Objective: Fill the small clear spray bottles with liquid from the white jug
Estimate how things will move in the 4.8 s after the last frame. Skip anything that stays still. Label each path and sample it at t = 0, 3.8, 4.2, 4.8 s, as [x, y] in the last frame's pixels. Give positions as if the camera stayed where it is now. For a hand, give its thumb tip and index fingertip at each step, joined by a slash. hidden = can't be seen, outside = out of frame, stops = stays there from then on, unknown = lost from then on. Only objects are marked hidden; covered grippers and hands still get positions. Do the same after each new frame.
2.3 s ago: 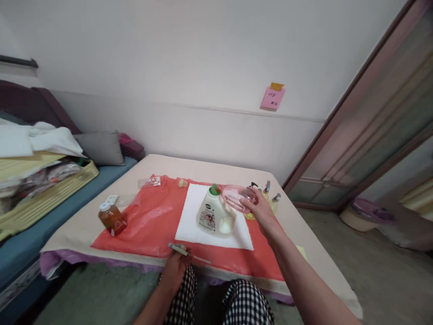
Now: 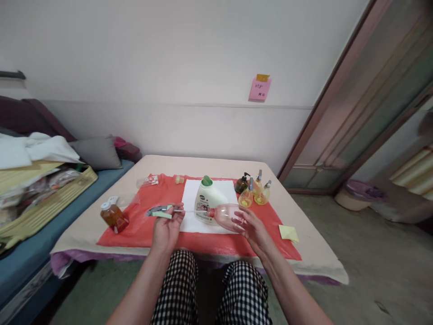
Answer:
clear pink bottle: [229, 217] [181, 183] stops
gray and green spray head: [161, 211] [178, 172] stops
clear yellow bottle: [246, 199] [248, 210] [229, 277] [225, 306]
gray and orange spray head: [251, 184] [259, 192] [227, 246] [209, 270]
left hand: [173, 207]/[172, 205] [195, 229]/[189, 220] [235, 258]/[231, 246] [229, 292]/[229, 283]
right hand: [243, 212]/[240, 208] [246, 206]/[254, 201] [227, 276]/[225, 249] [232, 279]/[211, 272]

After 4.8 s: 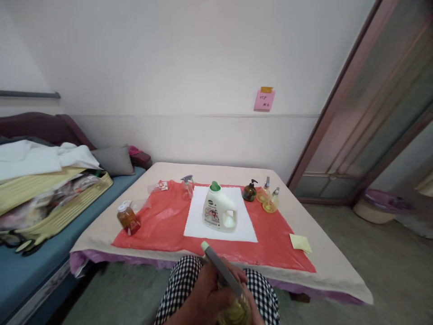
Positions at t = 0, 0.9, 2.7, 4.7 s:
clear yellow bottle: [235, 309] [226, 278] [233, 185] [238, 219]
gray and orange spray head: [220, 265] [199, 237] [181, 240] [163, 217]
left hand: [239, 287]/[238, 281] [217, 240]/[224, 247] [192, 236]/[193, 239] [169, 209]/[174, 209]
right hand: [241, 280]/[220, 274] [243, 279]/[221, 262] [234, 187]/[240, 174] [253, 217]/[250, 217]

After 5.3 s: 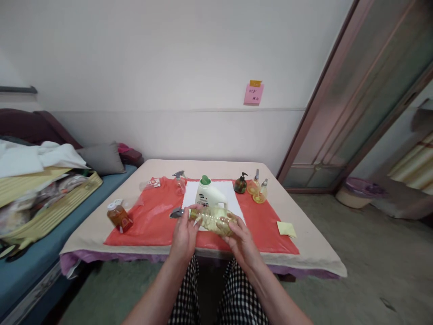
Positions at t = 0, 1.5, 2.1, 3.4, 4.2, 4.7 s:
clear yellow bottle: [215, 220] [210, 234] [207, 240] [179, 194] stops
gray and orange spray head: [178, 213] [178, 211] [176, 213] [174, 181] stops
clear yellow bottle: [260, 195] [260, 195] [260, 195] [260, 195] [252, 212] [213, 248]
gray and green spray head: [265, 183] [265, 183] [265, 183] [265, 183] [270, 200] [200, 222]
left hand: [185, 206]/[193, 206] [193, 213]/[200, 214] [196, 228]/[198, 217] [179, 186]/[176, 186] [205, 220]/[204, 221] [213, 239]/[213, 230]
right hand: [230, 221]/[230, 214] [224, 231]/[218, 226] [211, 251]/[214, 232] [257, 199]/[268, 199] [251, 209]/[256, 206] [227, 244]/[225, 231]

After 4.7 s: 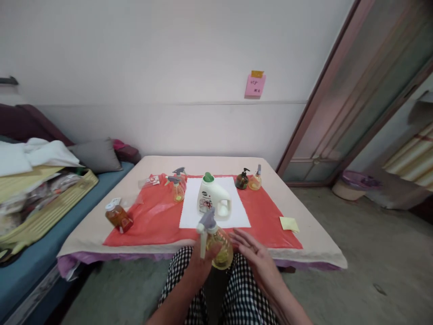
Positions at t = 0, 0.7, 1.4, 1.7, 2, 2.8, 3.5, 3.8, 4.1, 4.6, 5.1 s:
clear yellow bottle: [220, 250] [217, 269] [213, 273] [213, 271] [212, 270] [226, 227] [228, 178] [222, 170] [216, 165] [215, 164] [226, 172]
gray and green spray head: [206, 223] [181, 230] [179, 236] [179, 236] [179, 235] [129, 230] [126, 232] [125, 231] [124, 232] [123, 234] [127, 233]
left hand: [221, 241]/[220, 231] [203, 228]/[208, 230] [203, 234]/[208, 239] [204, 235]/[205, 239] [203, 233]/[204, 237] [138, 214]/[152, 214] [143, 219]/[151, 218] [143, 217]/[150, 219] unknown
right hand: [235, 245]/[231, 231] [230, 255]/[209, 266] [230, 273]/[212, 261] [230, 269]/[212, 254] [228, 262]/[208, 256] [235, 226]/[229, 222] [227, 177]/[233, 168] [220, 173]/[226, 159] [214, 168]/[219, 152] [213, 167]/[217, 150] [225, 175]/[233, 163]

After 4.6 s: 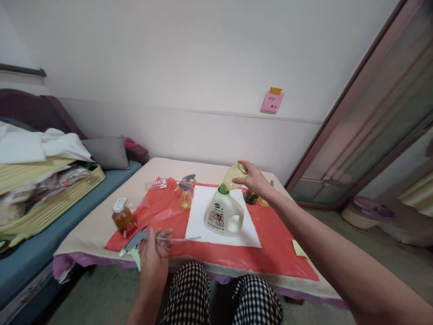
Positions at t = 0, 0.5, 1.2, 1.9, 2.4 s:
clear yellow bottle: [234, 176] [245, 186] [256, 226] [263, 234] [266, 243]
gray and green spray head: [135, 243] [141, 242] [168, 221] [169, 222] [186, 218]
left hand: [152, 229]/[159, 230] [160, 227]/[167, 229] [189, 206]/[192, 210] [197, 208]/[197, 210] [209, 207]/[211, 211]
right hand: [233, 179]/[237, 162] [245, 189]/[252, 177] [276, 226]/[266, 216] [283, 239]/[276, 226] [288, 248]/[280, 233]

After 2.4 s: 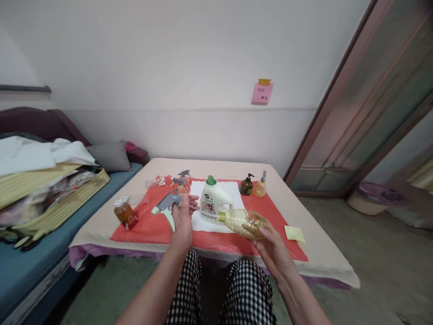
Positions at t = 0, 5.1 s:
clear yellow bottle: [243, 223] [178, 206]
gray and green spray head: [166, 203] [176, 194]
clear yellow bottle: [260, 189] [227, 270]
gray and orange spray head: [264, 176] [225, 229]
left hand: [186, 193]/[191, 197] [233, 294]/[225, 247]
right hand: [258, 225]/[256, 214] [249, 257]/[237, 246]

